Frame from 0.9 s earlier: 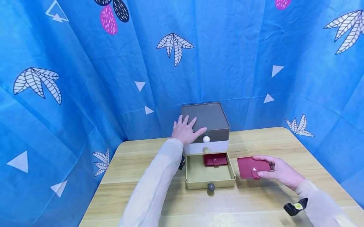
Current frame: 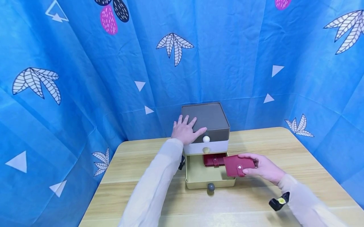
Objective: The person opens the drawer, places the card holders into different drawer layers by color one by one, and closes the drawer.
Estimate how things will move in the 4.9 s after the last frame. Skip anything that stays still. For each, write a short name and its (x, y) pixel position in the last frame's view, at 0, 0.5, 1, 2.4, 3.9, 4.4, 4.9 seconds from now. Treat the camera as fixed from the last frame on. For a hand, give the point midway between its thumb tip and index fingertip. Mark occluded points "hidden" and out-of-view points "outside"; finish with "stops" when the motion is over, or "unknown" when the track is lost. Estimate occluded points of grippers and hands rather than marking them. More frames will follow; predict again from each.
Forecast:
red card holder: (239, 166) (226, 166) (215, 167) (200, 173) stops
right hand: (240, 163) (227, 163) (214, 164) (198, 172) (204, 176) (205, 176) (207, 169)

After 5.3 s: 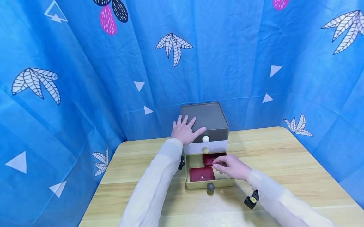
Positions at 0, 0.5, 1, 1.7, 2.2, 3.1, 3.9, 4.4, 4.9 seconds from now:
right hand: (211, 167) (214, 172) (214, 176) (215, 190) (212, 193) (208, 191) (207, 189) (206, 188) (206, 184)

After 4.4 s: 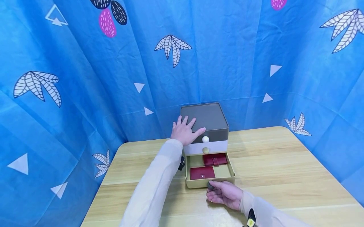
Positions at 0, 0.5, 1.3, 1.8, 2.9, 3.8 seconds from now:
yellow-green drawer with gray knob: (210, 171) (209, 169) (207, 165) (207, 163) (206, 159) hidden
right hand: (206, 188) (206, 184) (204, 177) (203, 171) (202, 162) unknown

